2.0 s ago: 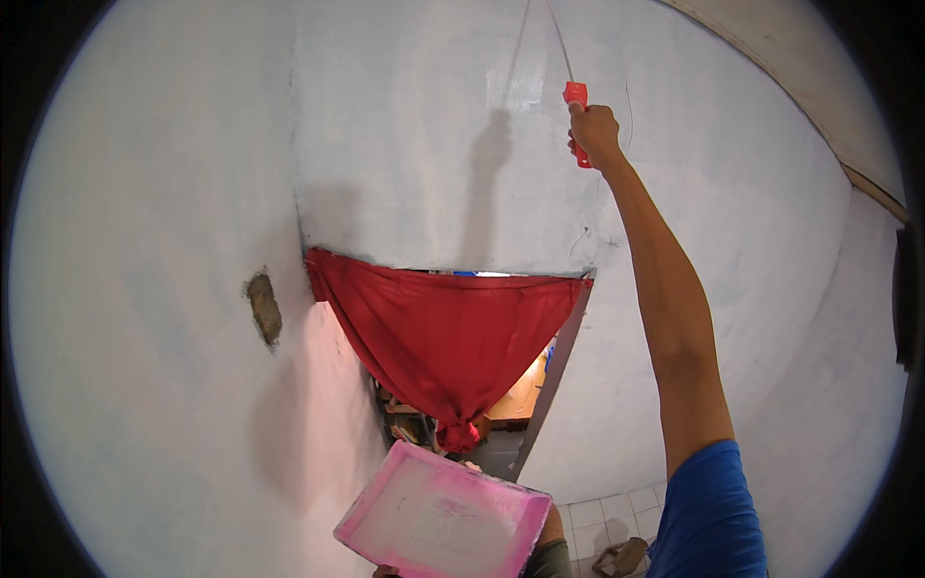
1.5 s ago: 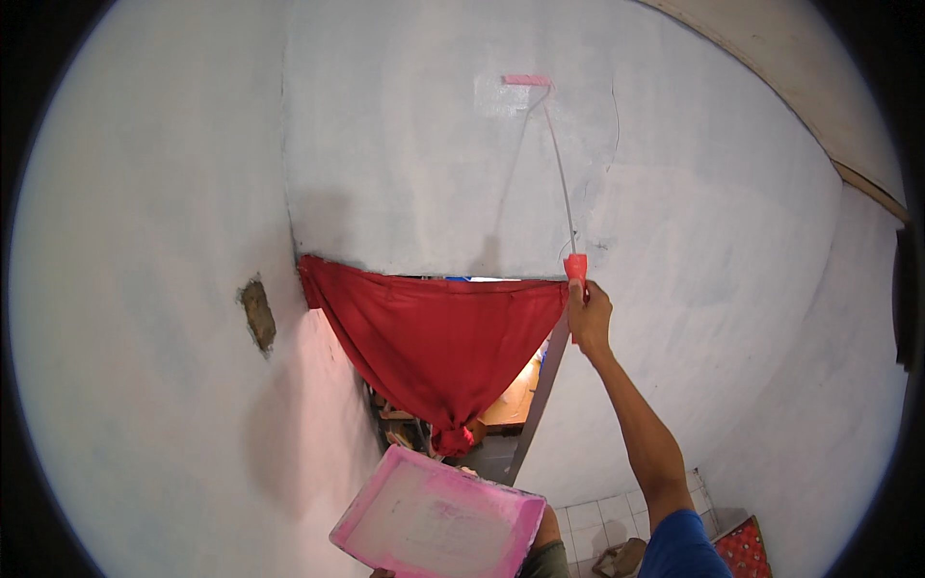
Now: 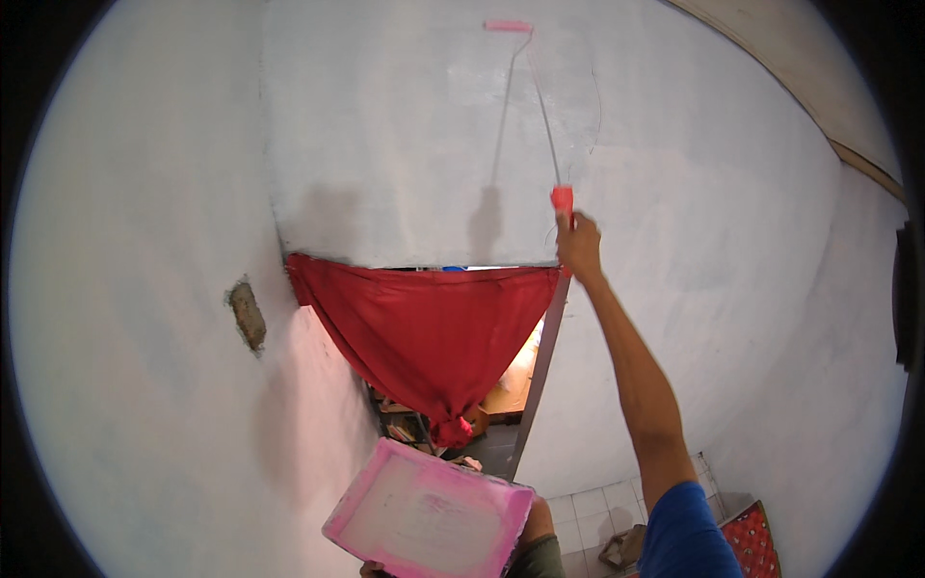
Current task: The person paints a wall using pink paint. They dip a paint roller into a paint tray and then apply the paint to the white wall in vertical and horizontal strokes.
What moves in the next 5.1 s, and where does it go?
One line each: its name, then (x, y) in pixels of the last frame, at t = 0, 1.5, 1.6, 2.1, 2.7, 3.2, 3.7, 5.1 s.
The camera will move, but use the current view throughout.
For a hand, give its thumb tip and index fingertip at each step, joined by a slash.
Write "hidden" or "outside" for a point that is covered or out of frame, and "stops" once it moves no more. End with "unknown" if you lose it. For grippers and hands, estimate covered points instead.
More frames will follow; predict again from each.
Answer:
long-handled pink paint roller with red grip: (551, 137) (482, 134) (474, 122) (404, 218) (381, 186) (375, 85) (420, 214) (445, 251)
pink paint tray: (429, 513) (432, 514) (430, 514) (401, 536) (395, 531) (398, 532) (399, 537) (396, 540)
left hand: (381, 565)/(382, 550) (381, 566)/(384, 547) (381, 566)/(383, 549) outside/(358, 556) outside/(351, 566) outside/(355, 575) outside/(356, 577) outside
right hand: (559, 210)/(565, 223) (490, 214)/(499, 223) (482, 203)/(492, 212) (403, 241)/(410, 239) (387, 289)/(401, 293) (376, 169)/(390, 183) (431, 328)/(444, 325) (459, 359)/(470, 357)

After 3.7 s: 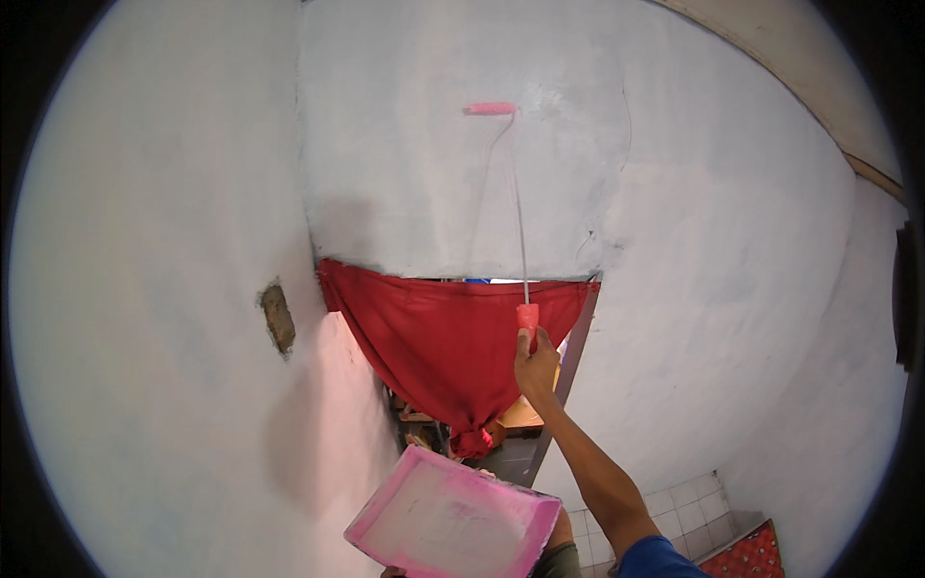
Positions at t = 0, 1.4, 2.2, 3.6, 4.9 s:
long-handled pink paint roller with red grip: (522, 234) (533, 266) (527, 303) (583, 204) (661, 137)
right hand: (525, 328)/(532, 327) (538, 357)/(545, 358) (530, 388)/(537, 386) (588, 287)/(591, 291) (672, 196)/(668, 214)

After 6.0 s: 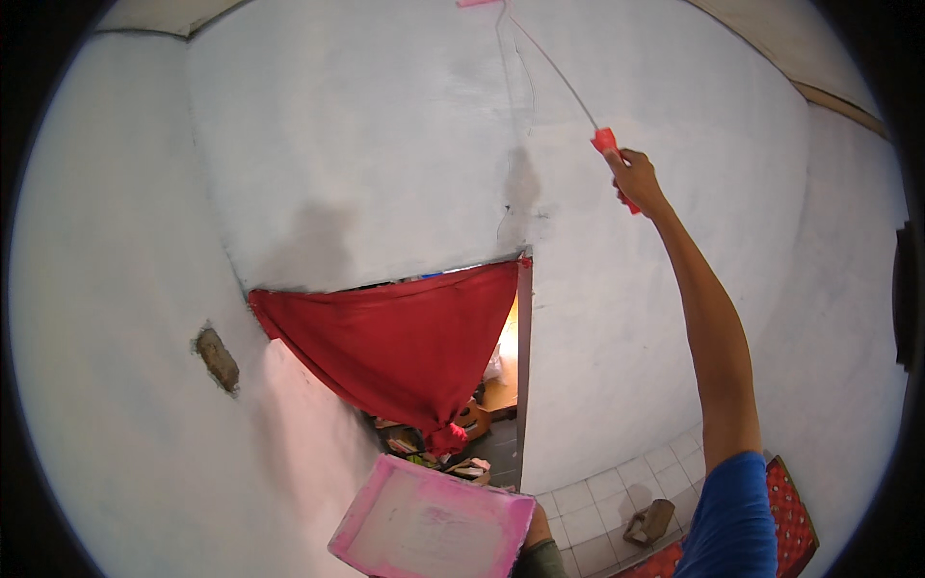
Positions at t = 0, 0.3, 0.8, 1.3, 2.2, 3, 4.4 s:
long-handled pink paint roller with red grip: (574, 94) (568, 149) (587, 218) (576, 233) (556, 192) (510, 105) (517, 273)
right hand: (608, 154)/(610, 170) (594, 217)/(597, 234) (609, 299)/(609, 309) (598, 312)/(599, 319) (576, 273)/(580, 276) (529, 168)/(538, 184) (535, 361)/(540, 361)

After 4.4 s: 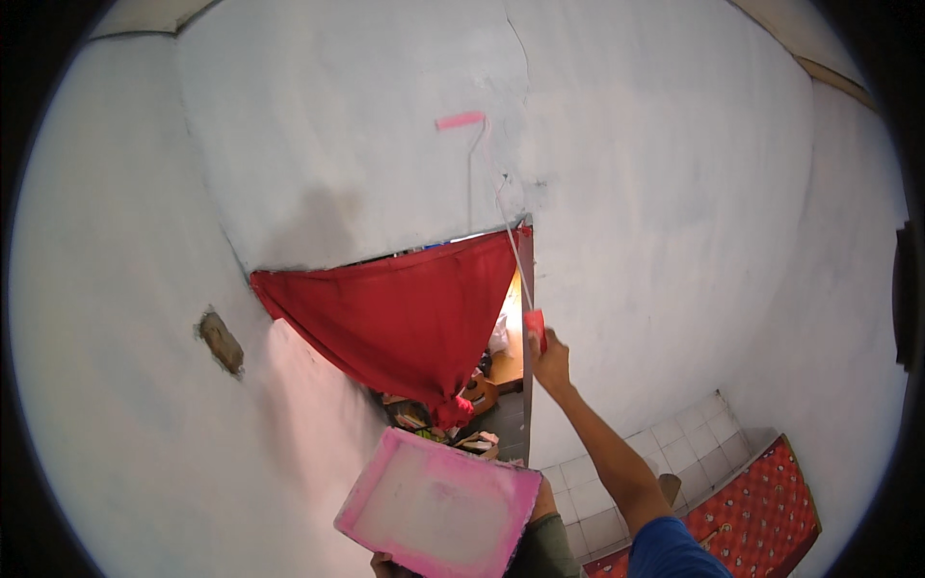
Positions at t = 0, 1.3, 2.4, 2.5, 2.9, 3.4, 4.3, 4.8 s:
long-handled pink paint roller with red grip: (513, 243) (540, 279) (530, 401) (559, 416) (542, 481) (531, 500) (587, 494) (608, 495)
left hand: (389, 556)/(392, 537) (388, 557)/(392, 534) (401, 547)/(400, 539) (401, 545)/(402, 532) (402, 548)/(410, 525) (401, 551)/(409, 528) (398, 551)/(404, 530) (394, 550)/(401, 529)
right hand: (533, 332)/(539, 332) (555, 365)/(557, 364) (635, 490)/(647, 487) (655, 490)/(665, 486) (665, 509)/(679, 497) (657, 510)/(666, 493) (734, 493)/(739, 477) (765, 485)/(764, 467)

